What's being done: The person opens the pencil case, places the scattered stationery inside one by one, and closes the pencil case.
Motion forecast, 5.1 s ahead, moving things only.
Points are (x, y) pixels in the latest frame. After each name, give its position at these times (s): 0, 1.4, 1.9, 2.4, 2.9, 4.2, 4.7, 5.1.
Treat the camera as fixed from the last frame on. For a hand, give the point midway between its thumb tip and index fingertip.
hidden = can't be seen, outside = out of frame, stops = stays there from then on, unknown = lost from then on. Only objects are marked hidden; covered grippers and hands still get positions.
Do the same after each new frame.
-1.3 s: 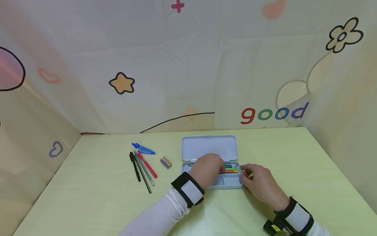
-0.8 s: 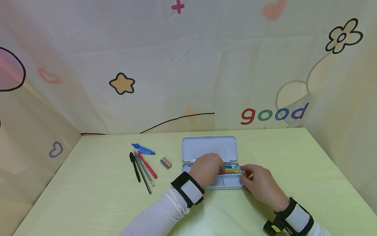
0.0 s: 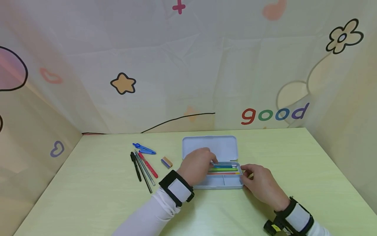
black marker pen: (136, 167) (136, 167) (136, 167) (133, 168) (133, 168) (128, 172) (130, 173) (133, 172)
left hand: (215, 162) (171, 155) (147, 160) (142, 164) (142, 166) (140, 170) (140, 169) (143, 168)

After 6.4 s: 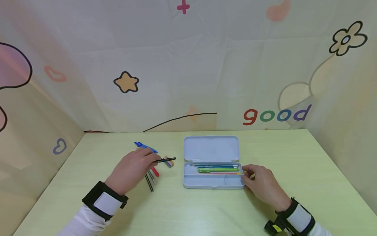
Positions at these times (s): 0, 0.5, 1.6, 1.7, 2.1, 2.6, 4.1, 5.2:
black marker pen: (159, 161) (166, 160) (194, 159) (197, 159) (205, 159) (212, 161) (222, 165) (224, 170)
left hand: (163, 161) (171, 160) (196, 159) (198, 159) (206, 159) (212, 160) (222, 164) (224, 168)

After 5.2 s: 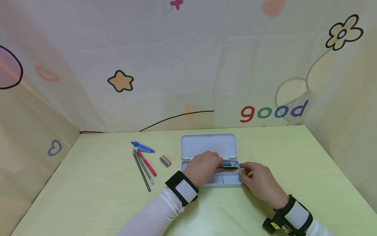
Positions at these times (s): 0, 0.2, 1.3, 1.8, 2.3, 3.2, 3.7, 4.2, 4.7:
black pencil: (141, 172) (141, 172) (141, 172) (141, 172) (141, 172) (141, 172) (141, 174) (140, 176) (138, 180)
left hand: (222, 166) (222, 166) (220, 166) (213, 163) (194, 163) (155, 165) (147, 169) (147, 170) (145, 174)

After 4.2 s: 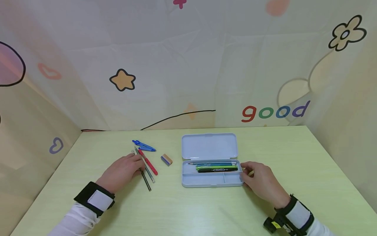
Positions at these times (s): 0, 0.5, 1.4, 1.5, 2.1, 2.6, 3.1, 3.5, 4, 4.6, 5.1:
black pencil: (143, 174) (141, 178) (139, 182) (140, 182) (145, 181) (152, 178) (161, 173) (168, 171) (178, 170) (189, 165) (198, 162)
left hand: (148, 169) (146, 173) (146, 178) (146, 178) (148, 177) (154, 174) (161, 171) (168, 168) (176, 166) (186, 164) (192, 162)

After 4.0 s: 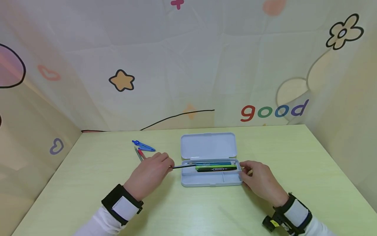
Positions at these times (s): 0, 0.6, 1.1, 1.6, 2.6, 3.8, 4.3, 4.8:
black pencil: (174, 168) (184, 165) (193, 163) (202, 162) (213, 161) stops
left hand: (176, 165) (185, 163) (192, 162) (201, 160) (211, 159) stops

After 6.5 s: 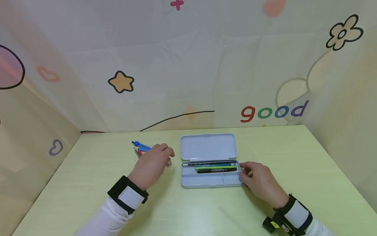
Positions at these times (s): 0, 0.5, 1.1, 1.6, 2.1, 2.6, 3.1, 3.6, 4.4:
green-and-silver striped pencil: (137, 153) (137, 153) (145, 168) (145, 170) (143, 172) (142, 173) (142, 172) (143, 171) (147, 170)
left hand: (174, 157) (159, 159) (150, 164) (151, 166) (149, 169) (147, 169) (147, 170) (148, 169) (153, 168)

